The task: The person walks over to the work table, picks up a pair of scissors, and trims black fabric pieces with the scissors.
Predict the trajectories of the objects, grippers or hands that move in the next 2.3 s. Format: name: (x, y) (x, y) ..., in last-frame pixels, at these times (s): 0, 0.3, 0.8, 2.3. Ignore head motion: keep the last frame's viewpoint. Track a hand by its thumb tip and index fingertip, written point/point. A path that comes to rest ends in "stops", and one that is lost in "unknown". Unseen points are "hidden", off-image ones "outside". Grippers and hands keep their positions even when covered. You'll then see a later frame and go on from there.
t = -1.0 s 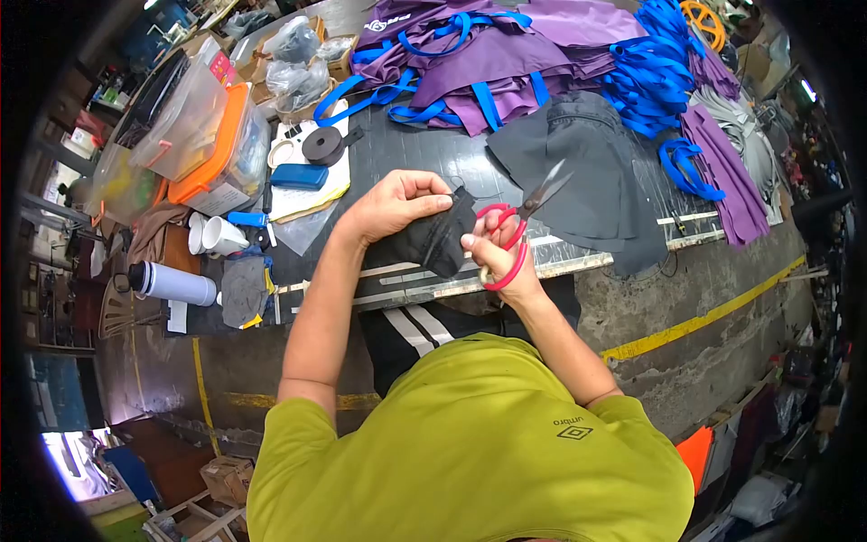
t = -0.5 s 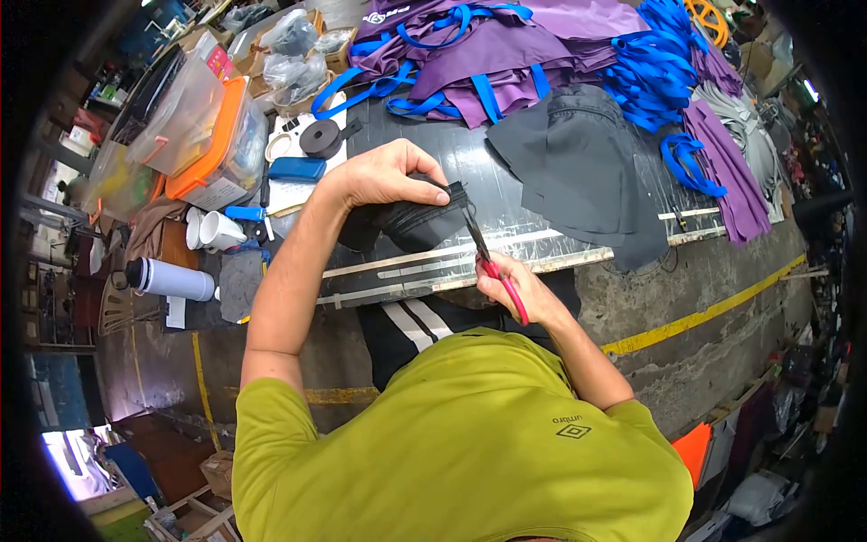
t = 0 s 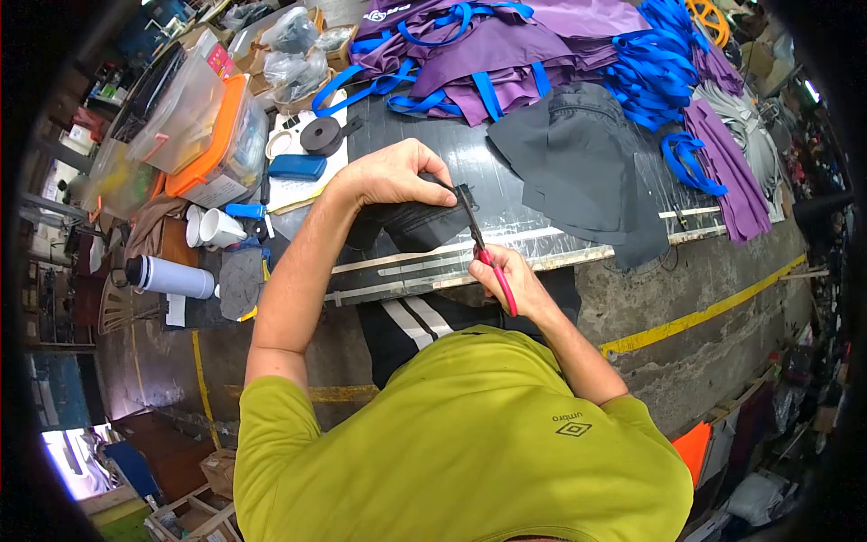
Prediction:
red-handled scissors: (482, 252) (479, 252) (482, 258) (503, 274)
black fabric piece: (409, 224) (411, 227) (419, 230) (446, 150)
left hand: (450, 205)/(445, 201) (449, 210)/(443, 204) (453, 216)/(447, 212) (359, 89)/(352, 83)
right hand: (468, 265)/(481, 277) (465, 267)/(477, 281) (466, 274)/(475, 288) (494, 278)/(521, 269)

